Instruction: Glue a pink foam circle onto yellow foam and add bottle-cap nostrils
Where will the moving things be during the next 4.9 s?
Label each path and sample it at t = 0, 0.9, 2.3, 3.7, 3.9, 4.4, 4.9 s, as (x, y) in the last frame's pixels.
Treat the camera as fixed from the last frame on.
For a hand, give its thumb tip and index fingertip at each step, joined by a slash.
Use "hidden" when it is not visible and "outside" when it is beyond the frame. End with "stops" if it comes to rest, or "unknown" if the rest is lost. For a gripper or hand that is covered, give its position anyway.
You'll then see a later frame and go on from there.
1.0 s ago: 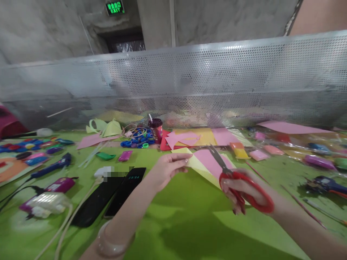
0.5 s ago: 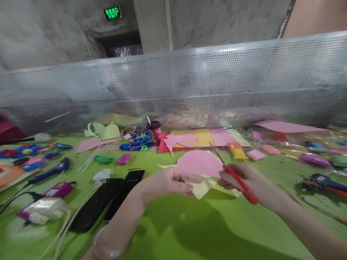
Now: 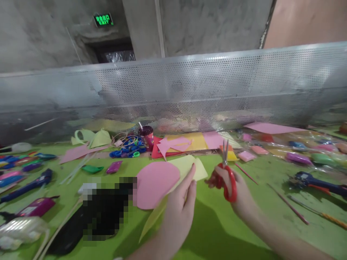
red-handled scissors: (227, 172) (203, 202) (203, 199) (202, 200) (212, 196) (205, 199) (276, 208)
pale yellow foam sheet: (187, 184) (171, 174) (171, 175) (170, 174) (169, 173) (168, 171) (188, 195)
pink foam circle: (179, 171) (156, 178) (156, 178) (154, 178) (153, 178) (146, 179) (153, 175)
right hand: (211, 168)/(211, 177) (189, 200)/(200, 208) (189, 200)/(199, 207) (189, 203)/(197, 210) (198, 191)/(204, 199) (203, 200)/(204, 203) (270, 206)/(290, 216)

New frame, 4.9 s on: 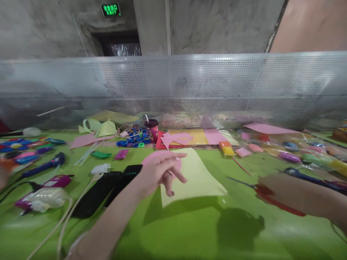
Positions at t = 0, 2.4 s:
red-handled scissors: (263, 192) (266, 222)
pink foam circle: (161, 160) (161, 176)
left hand: (176, 159)/(183, 152) (176, 210)/(180, 201)
right hand: (259, 191)/(273, 197) (261, 225)/(262, 221)

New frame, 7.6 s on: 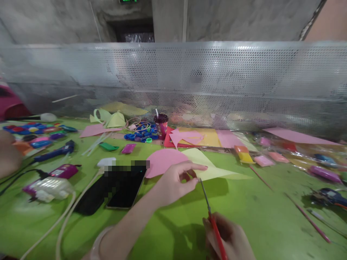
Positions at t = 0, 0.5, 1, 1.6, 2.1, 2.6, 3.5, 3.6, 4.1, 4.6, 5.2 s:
red-handled scissors: hidden hidden (219, 220) (223, 222) (225, 224) (225, 224) (226, 224) stops
pale yellow foam sheet: (202, 165) (202, 164) (206, 157) (212, 163) (215, 166) (215, 166) (216, 168) stops
pink foam circle: (165, 162) (165, 162) (167, 164) (175, 167) (178, 169) stops
left hand: (198, 180)/(206, 170) (198, 180)/(206, 170) (206, 180)/(206, 157) (222, 222)/(209, 168) (224, 235)/(213, 171) (217, 231)/(211, 173) (214, 221)/(213, 174) (214, 221)/(213, 174) (215, 223)/(215, 176) (216, 225)/(217, 179) (217, 225)/(217, 180)

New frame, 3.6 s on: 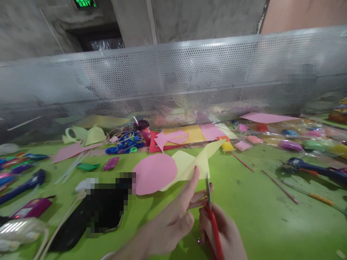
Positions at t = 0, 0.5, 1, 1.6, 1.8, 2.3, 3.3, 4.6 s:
red-handled scissors: (211, 214) (211, 214) (212, 213) (213, 214) (213, 214) (213, 214) (219, 218) (248, 165)
pale yellow foam sheet: (191, 164) (192, 164) (192, 165) (192, 166) (192, 166) (192, 166) (192, 158) (208, 200)
left hand: (189, 216)/(192, 170) (190, 218)/(194, 171) (191, 220)/(196, 173) (193, 219)/(196, 174) (194, 220)/(196, 175) (194, 219)/(196, 174) (173, 176)/(181, 161) (210, 200)/(202, 181)
right hand: (197, 212)/(200, 223) (197, 212)/(201, 222) (198, 212)/(201, 221) (199, 212)/(202, 221) (198, 211)/(202, 221) (198, 210)/(203, 221) (203, 211)/(205, 224) (232, 162)/(245, 172)

